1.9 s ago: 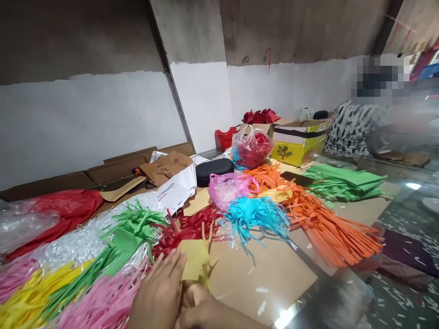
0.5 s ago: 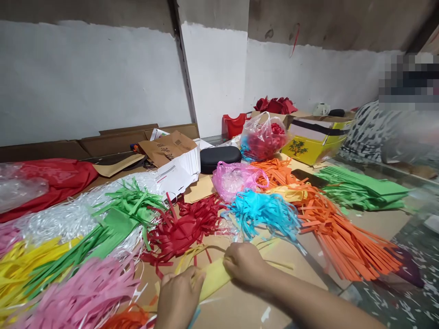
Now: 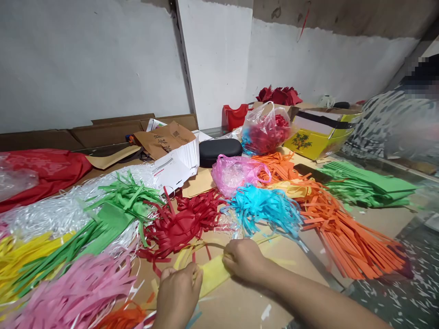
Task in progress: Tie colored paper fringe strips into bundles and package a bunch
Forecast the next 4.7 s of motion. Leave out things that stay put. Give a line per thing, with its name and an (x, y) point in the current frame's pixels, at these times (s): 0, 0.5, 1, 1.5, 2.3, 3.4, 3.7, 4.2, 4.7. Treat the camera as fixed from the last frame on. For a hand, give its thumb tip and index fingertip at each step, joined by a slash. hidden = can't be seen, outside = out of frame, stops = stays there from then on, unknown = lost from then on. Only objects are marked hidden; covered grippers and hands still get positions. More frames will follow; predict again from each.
left hand: (196, 269)/(197, 276) (202, 280)/(210, 281) (197, 280)/(204, 283) (196, 268)/(196, 278) (195, 278)/(203, 276) (204, 269)/(207, 270) (196, 277)/(205, 272) (199, 271)/(199, 278) (208, 268)/(210, 273)

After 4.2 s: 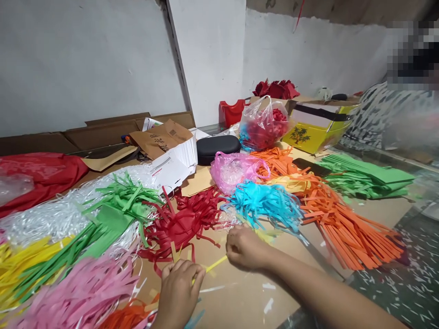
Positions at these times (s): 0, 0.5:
left hand: (201, 268)/(201, 275) (209, 265)/(212, 270)

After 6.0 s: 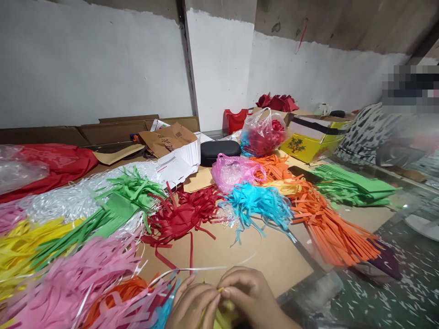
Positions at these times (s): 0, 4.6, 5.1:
yellow fringed paper sheet: (224, 309) (94, 307) (94, 307)
green fringed paper sheet: (117, 212) (105, 203) (133, 219)
left hand: (212, 296)/(219, 294) (113, 188)/(103, 191) unknown
right hand: (220, 290)/(215, 293) (280, 231)/(279, 235) (280, 230)/(277, 233)

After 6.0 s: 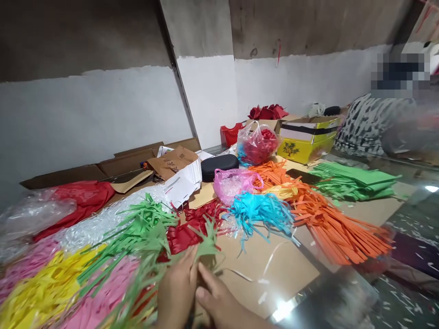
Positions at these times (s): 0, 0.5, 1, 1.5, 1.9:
green fringed paper sheet: (192, 260) (228, 278) (227, 276) stops
green fringed paper sheet: (152, 256) (160, 245) stops
left hand: (191, 262)/(196, 247) (232, 295)/(243, 279) (215, 283)/(220, 289) (211, 274)/(212, 283) (211, 273)/(215, 275)
right hand: (195, 297)/(186, 270) (268, 235)/(270, 226) (236, 267)/(244, 274) (237, 261)/(238, 263) (236, 259)/(235, 256)

